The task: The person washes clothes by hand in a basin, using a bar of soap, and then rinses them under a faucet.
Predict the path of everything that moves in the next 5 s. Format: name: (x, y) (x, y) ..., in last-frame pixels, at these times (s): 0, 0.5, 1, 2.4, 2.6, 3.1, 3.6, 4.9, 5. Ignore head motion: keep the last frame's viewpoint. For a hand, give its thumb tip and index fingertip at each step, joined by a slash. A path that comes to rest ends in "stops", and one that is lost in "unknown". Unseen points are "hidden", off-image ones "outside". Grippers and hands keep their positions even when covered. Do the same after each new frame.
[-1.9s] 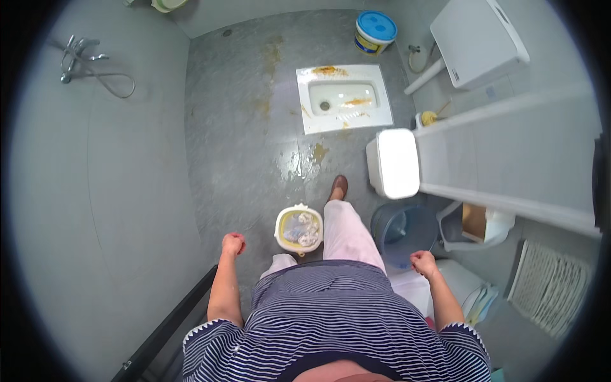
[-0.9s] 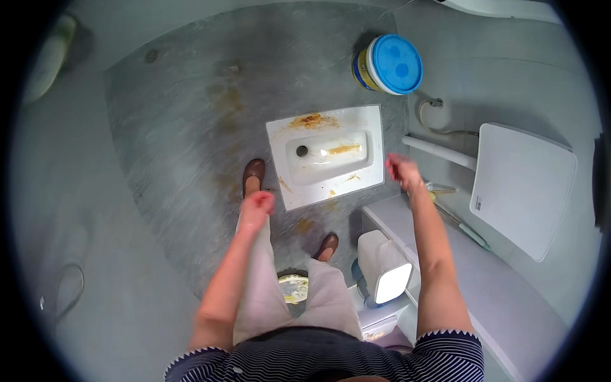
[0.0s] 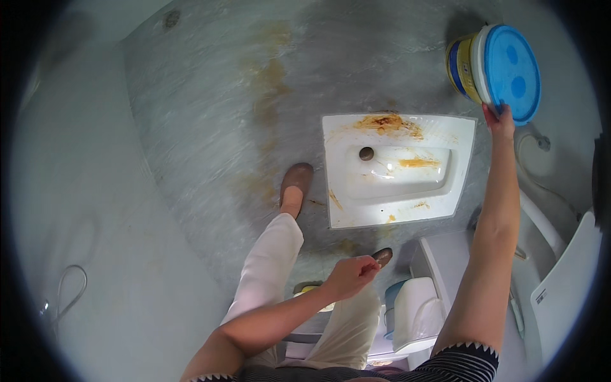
white bucket with yellow and blue label: (475, 70) (311, 137) (296, 250) (232, 285) (237, 277) (245, 275) (214, 262) (220, 275) (220, 275)
round blue lid: (512, 74) (379, 140) (323, 305) (227, 313) (229, 312) (269, 329) (323, 341) (488, 252) (485, 244)
left hand: (375, 274)/(375, 270) (352, 233)/(350, 223) (324, 324)/(317, 320) (223, 319)/(230, 313) (233, 308)/(232, 301) (233, 304)/(233, 301) (213, 291)/(215, 284) (232, 326)/(233, 324) (234, 329)/(234, 327)
right hand: (503, 103)/(497, 100) (417, 194)/(409, 194) (376, 301)/(368, 296) (263, 333)/(263, 331) (259, 326)/(259, 326) (297, 343)/(290, 333) (340, 343)/(345, 341) (493, 262)/(496, 261) (490, 253)/(492, 253)

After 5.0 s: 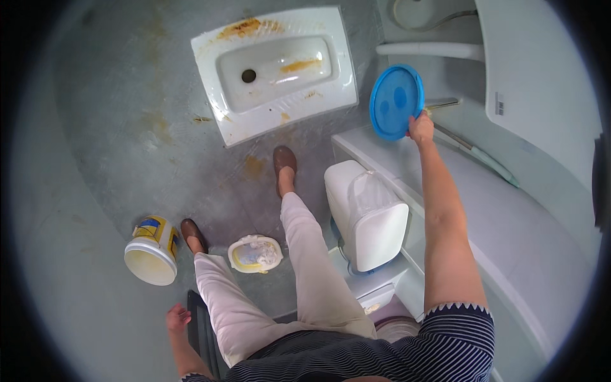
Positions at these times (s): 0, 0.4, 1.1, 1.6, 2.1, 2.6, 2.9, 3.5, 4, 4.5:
round blue lid: (396, 102) (363, 117) (400, 68) (397, 67) (398, 63) (372, 70) (372, 70) (372, 70) hidden hidden
left hand: (177, 305)/(179, 305) (170, 310)/(171, 310) (175, 316)/(175, 317) (179, 321)/(179, 321) (187, 320)/(188, 320) (204, 318)/(206, 318) (190, 304)/(191, 301) (193, 344)/(192, 337) (230, 370)/(230, 368) (217, 381)/outside
right hand: (412, 117)/(417, 119) (381, 130)/(379, 133) (416, 84)/(422, 83) (420, 85)/(423, 90) (417, 79)/(426, 73) (332, 87)/(333, 75) (283, 147)/(282, 133) (297, 347)/(299, 340) (309, 358)/(309, 355) (299, 375)/(296, 376)

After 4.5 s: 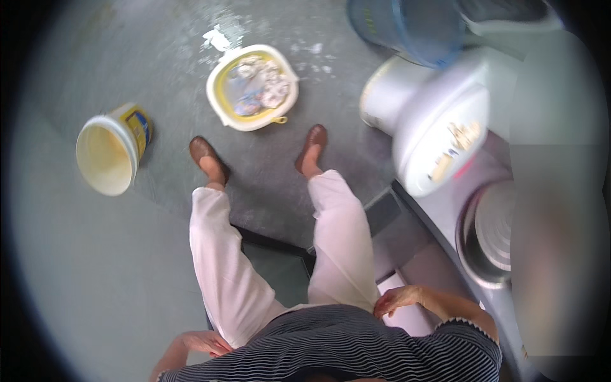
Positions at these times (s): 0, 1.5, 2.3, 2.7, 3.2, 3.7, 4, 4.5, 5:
white garment with brown dots: (270, 84) (265, 71) (266, 79) (273, 67) (275, 72) (253, 98) (268, 77) (259, 64) (272, 61)
light blue patterned cloth: (244, 96) (249, 96) (233, 125) stops
left hand: (228, 356)/(232, 357) (251, 73)/(254, 74) (259, 77)/(260, 73) (264, 78)/(264, 62) (253, 69)/(257, 61) (254, 79)/(252, 71) (267, 88)/(268, 77) (222, 75)/(229, 66) (240, 77)/(242, 66)
right hand: (380, 316)/(375, 318) (270, 69)/(275, 64) (267, 76)/(263, 71) (282, 69)/(281, 60) (289, 48)/(286, 48) (253, 87)/(252, 79) (271, 54)/(268, 52) (335, 15)/(326, 8) (342, 11)/(324, 2)

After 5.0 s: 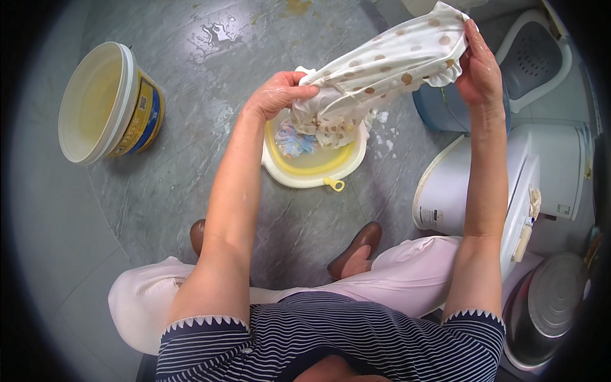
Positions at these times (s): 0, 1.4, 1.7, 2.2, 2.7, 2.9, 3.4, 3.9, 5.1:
white garment with brown dots: (374, 76) (356, 94) (331, 106) (336, 106) (369, 95) (363, 99) (327, 107) (323, 135) (328, 129)
left hand: (318, 92)/(320, 87) (324, 122)/(330, 115) (339, 84)/(344, 93) (310, 100)/(314, 92) (299, 95)/(302, 80) (304, 74)/(325, 62) (299, 91)/(313, 84) (310, 124)/(305, 120) (310, 104)/(341, 97)
right hand: (471, 28)/(453, 18) (392, 54)/(384, 53) (361, 99)/(364, 83) (393, 78)/(382, 75) (474, 44)/(470, 36) (451, 45)/(438, 37) (371, 86)/(360, 84) (330, 121)/(330, 120) (430, 172)/(429, 144)

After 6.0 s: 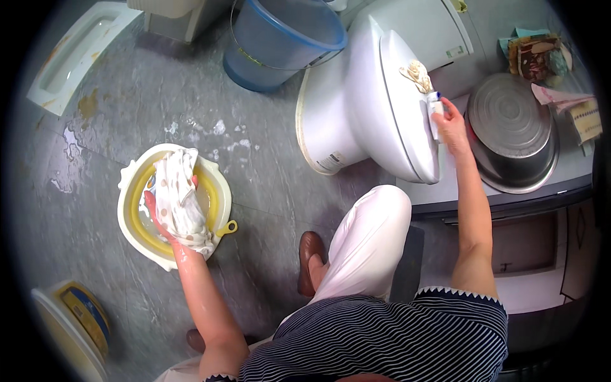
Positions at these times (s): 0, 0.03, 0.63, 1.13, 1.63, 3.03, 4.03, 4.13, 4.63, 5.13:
white garment with brown dots: (181, 201) (178, 200) (179, 220) (181, 235) (182, 228) (189, 214) (178, 211) (169, 215) (147, 220) (161, 188)
soap bar in blue and white wrapper: (436, 117) (435, 110) (150, 212) (152, 204) (152, 181) (151, 181) (158, 175) (158, 176) (154, 239) (190, 192)
left hand: (144, 195)/(162, 163) (144, 196)/(162, 163) (150, 217)/(151, 194) (133, 228)/(153, 189) (137, 220)/(161, 185) (191, 193)/(192, 191) (151, 205)/(152, 190) (145, 207)/(146, 192) (149, 218)/(149, 204) (139, 201)/(139, 179)
right hand: (434, 111)/(435, 98) (439, 107)/(434, 95) (157, 230)/(149, 198) (158, 215)/(152, 188) (158, 192)/(156, 164) (149, 187)/(149, 184) (166, 176)/(157, 186) (158, 183)/(151, 178) (161, 243)/(142, 218) (189, 166)/(179, 177)

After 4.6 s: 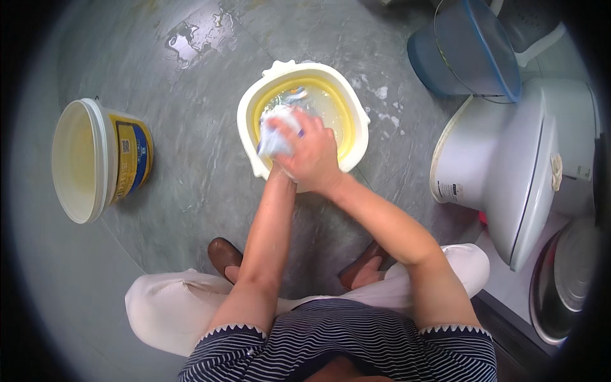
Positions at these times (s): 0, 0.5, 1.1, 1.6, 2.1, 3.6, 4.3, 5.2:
white garment with brown dots: (277, 120) (341, 100) (314, 121) (307, 128) (326, 143) (331, 148) (318, 151) (296, 154)
soap bar in blue and white wrapper: (277, 139) (336, 128) (308, 125) (276, 122) (335, 93) (353, 95) (340, 94) (312, 102)
left hand: (280, 120)/(290, 109) (311, 93)/(327, 75) (383, 148)/(399, 125) (267, 108)/(294, 94) (302, 113)/(324, 103) (328, 107)/(339, 110) (317, 102)/(339, 103) (286, 110)/(312, 96)
right hand: (283, 147)/(285, 113) (352, 105)/(333, 109) (363, 108)/(341, 95) (270, 136)/(276, 102) (317, 107)/(331, 88) (345, 99)/(342, 90) (332, 103)/(324, 98) (302, 120)/(310, 91)

